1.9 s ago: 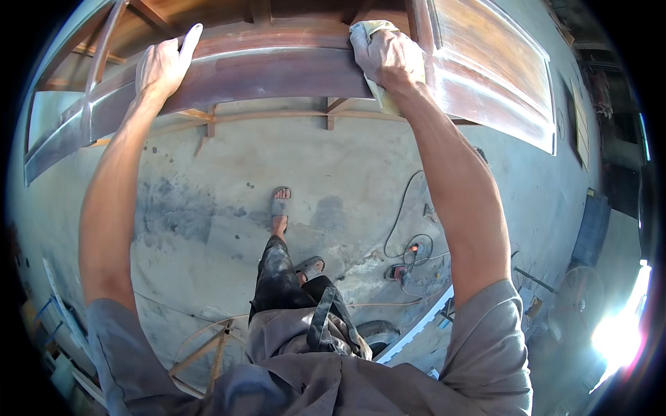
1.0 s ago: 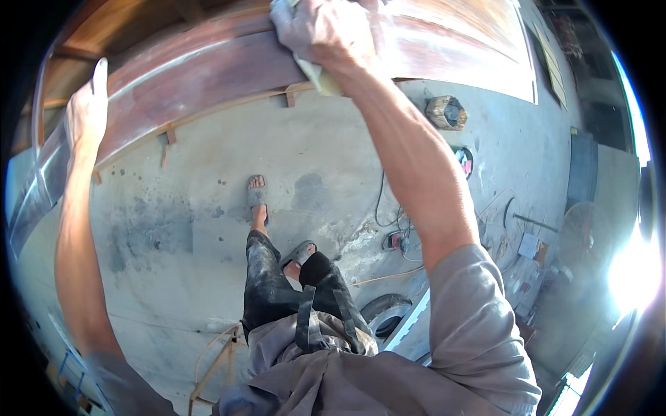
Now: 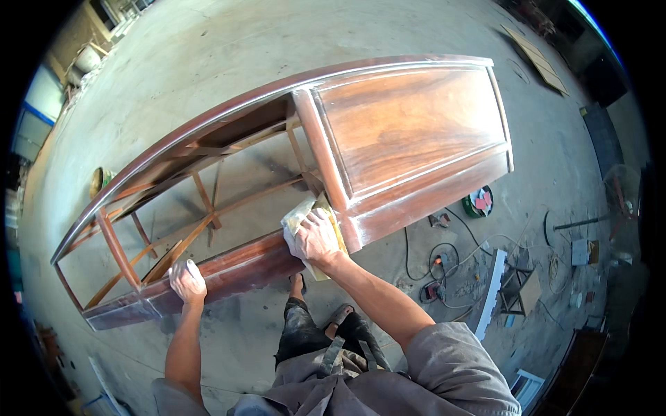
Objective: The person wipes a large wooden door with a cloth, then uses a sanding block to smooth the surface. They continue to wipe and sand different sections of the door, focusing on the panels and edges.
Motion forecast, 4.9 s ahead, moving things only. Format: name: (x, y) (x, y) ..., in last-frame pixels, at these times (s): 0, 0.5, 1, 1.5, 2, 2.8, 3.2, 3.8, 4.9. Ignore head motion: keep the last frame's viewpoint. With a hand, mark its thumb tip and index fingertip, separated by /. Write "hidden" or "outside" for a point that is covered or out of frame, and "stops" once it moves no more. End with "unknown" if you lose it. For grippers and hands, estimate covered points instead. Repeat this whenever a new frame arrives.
large glossy wooden paneled door with frame: (291, 172) (242, 213) (265, 188) (252, 164) (224, 187) (220, 211) (218, 211) (214, 195) (244, 197)
crumpled yellowish paper cloth: (310, 231) (180, 150) (181, 161) (184, 197) (243, 272) (279, 306) (254, 303) (231, 300) (219, 304)
left hand: (188, 261)/(189, 270) (202, 265)/(199, 272) (90, 256)/(112, 255) (79, 254)/(99, 257) (103, 292)/(129, 297) (115, 304)/(143, 306) (110, 320)/(138, 327) (103, 290)/(127, 288) (124, 269)/(136, 278)
right hand: (291, 231)/(292, 229) (219, 109)/(202, 125) (219, 136)/(219, 153) (230, 166)/(254, 191) (270, 223)/(279, 247) (302, 264)/(292, 290) (283, 265)/(276, 290) (254, 272)/(259, 296) (243, 296)/(238, 301)

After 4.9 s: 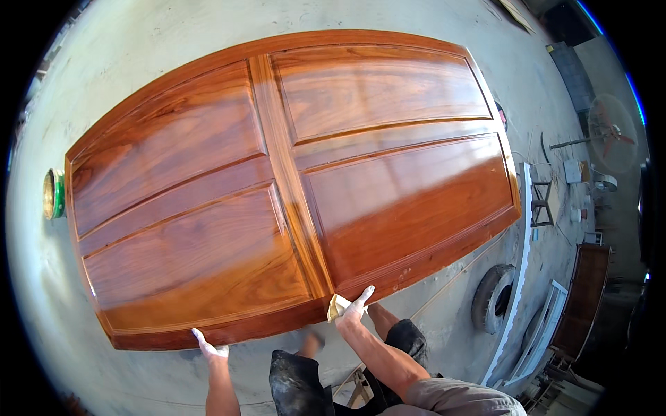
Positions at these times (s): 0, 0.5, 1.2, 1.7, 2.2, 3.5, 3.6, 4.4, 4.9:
large glossy wooden paneled door with frame: (297, 166) (291, 157) (399, 144) stops
crumpled yellowish paper cloth: (339, 307) (335, 314) (443, 342) (384, 303) (474, 244) (481, 108) (481, 107) (485, 111) (494, 109)
small brown-gray sandpaper piece: hidden hidden hidden (472, 137) (472, 137) (472, 137) (472, 137) (472, 137) (487, 147)
left hand: (189, 328)/(203, 324) (197, 326)/(209, 334) (398, 355)/(388, 328) (358, 301)/(352, 291) (453, 252)/(442, 249) (473, 117)/(466, 109) (473, 117)/(466, 109) (478, 121)/(472, 111) (479, 119)/(473, 110)
right hand: (372, 287)/(352, 291) (350, 291)/(348, 288) (411, 342)/(391, 338) (483, 316)/(476, 311) (498, 312)/(495, 310) (475, 225)/(477, 212) (476, 225)/(477, 212) (468, 149)/(465, 145) (490, 155)/(489, 156)

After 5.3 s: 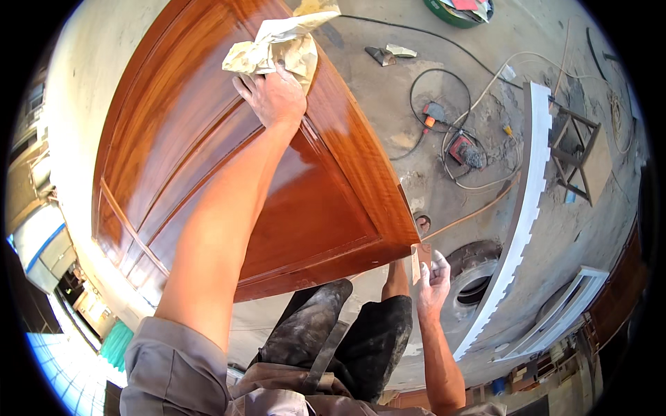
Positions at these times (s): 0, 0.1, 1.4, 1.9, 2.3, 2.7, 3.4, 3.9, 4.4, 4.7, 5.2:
crumpled yellowish paper cloth: (276, 48) (279, 49) (188, 91) (177, 196) stops
small brown-gray sandpaper piece: (421, 260) (399, 282) (324, 313) (266, 268) (257, 278) (263, 271) (341, 274) (378, 238) (371, 225) (374, 230) (337, 154)
left hand: (284, 67)/(265, 55) (284, 64)/(269, 57) (197, 93)/(214, 96) (258, 265)/(267, 255) (260, 264)/(268, 262) (259, 257)/(269, 255) (263, 144)/(267, 128) (239, 102)/(242, 80) (240, 107)/(243, 84) (239, 107)/(242, 84) (244, 111)/(245, 87)
right hand: (423, 263)/(430, 254) (403, 286)/(406, 278) (337, 319)/(343, 306) (273, 271)/(275, 258) (270, 279)/(269, 272) (262, 281)/(267, 270) (338, 265)/(341, 264) (379, 232)/(381, 228) (374, 219)/(374, 219) (376, 222)/(376, 222) (338, 152)/(340, 152)

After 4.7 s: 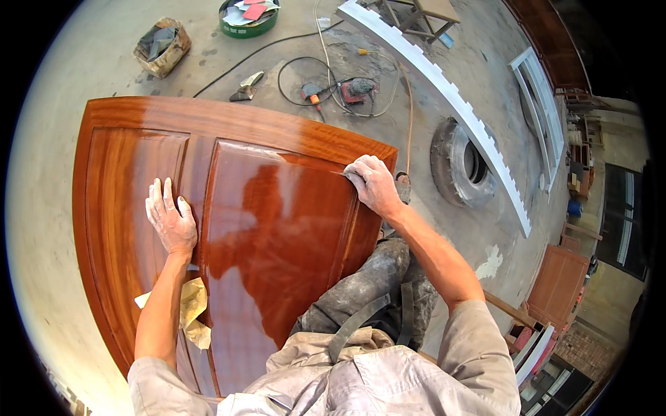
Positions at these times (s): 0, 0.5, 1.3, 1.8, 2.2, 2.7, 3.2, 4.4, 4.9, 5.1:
small brown-gray sandpaper piece: (351, 176) (271, 154) (246, 147) (241, 147) (350, 171) (363, 173) (359, 171) (242, 146) (341, 168) (362, 169)
right hand: (347, 174)/(347, 172) (270, 155)/(272, 153) (241, 148)/(242, 145) (242, 149)/(243, 146) (346, 173)/(345, 169) (363, 176)/(365, 171) (355, 172)/(355, 168) (251, 147)/(250, 145) (342, 172)/(342, 167) (366, 175)/(365, 171)

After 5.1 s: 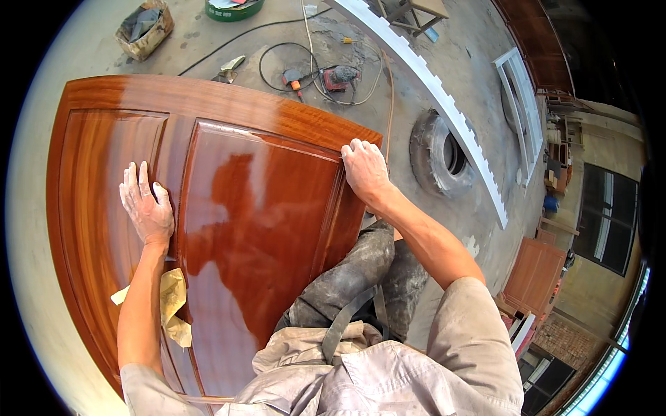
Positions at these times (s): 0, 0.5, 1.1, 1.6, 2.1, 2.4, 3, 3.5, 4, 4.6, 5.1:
small brown-gray sandpaper piece: (344, 155) (326, 153) (354, 161) (334, 218) (322, 247) (333, 223) (314, 276) (316, 269) (322, 245) (339, 176) (328, 246)
left hand: (153, 186)/(143, 162) (152, 185)/(141, 162) (152, 182)/(141, 159) (151, 181)/(140, 159) (150, 179)/(139, 159) (152, 174)/(142, 155) (152, 172)/(141, 153) (151, 174)/(140, 154) (151, 174)/(140, 154) (152, 178)/(141, 157) (192, 195)/(183, 178)
right hand: (348, 161)/(347, 157) (332, 153)/(332, 151) (346, 162)/(351, 162) (331, 215)/(336, 215) (321, 243)/(326, 242) (328, 230)/(333, 229) (314, 273)/(316, 270) (310, 266)/(315, 266) (316, 241)/(320, 240) (332, 177)/(336, 176) (326, 237)/(328, 235)

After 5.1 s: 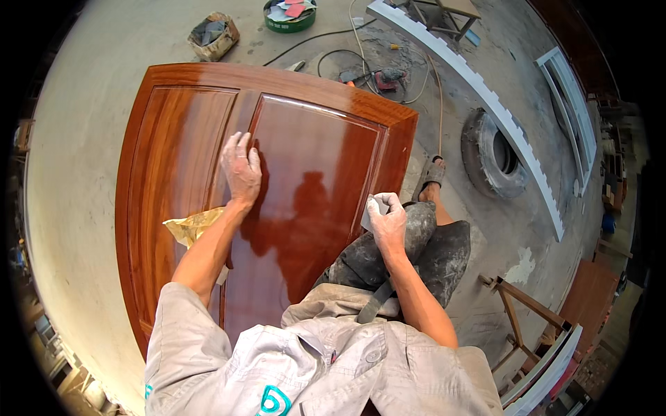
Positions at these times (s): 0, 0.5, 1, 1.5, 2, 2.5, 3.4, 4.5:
small brown-gray sandpaper piece: (373, 211) (335, 221) (302, 242) (225, 266) (232, 257) (238, 214) (260, 108) (227, 266)
left hand: (257, 152)/(251, 137) (212, 263)/(196, 249) (302, 244)/(293, 229) (228, 260)/(227, 257) (235, 251)/(233, 250) (242, 210)/(240, 209) (266, 108)/(263, 109) (230, 262)/(226, 261)
right hand: (370, 200)/(373, 201) (327, 220)/(331, 219) (299, 248)/(297, 231) (350, 163)/(352, 139) (359, 164)/(355, 138) (357, 167)/(354, 140) (352, 169)/(350, 142) (360, 164)/(356, 139)

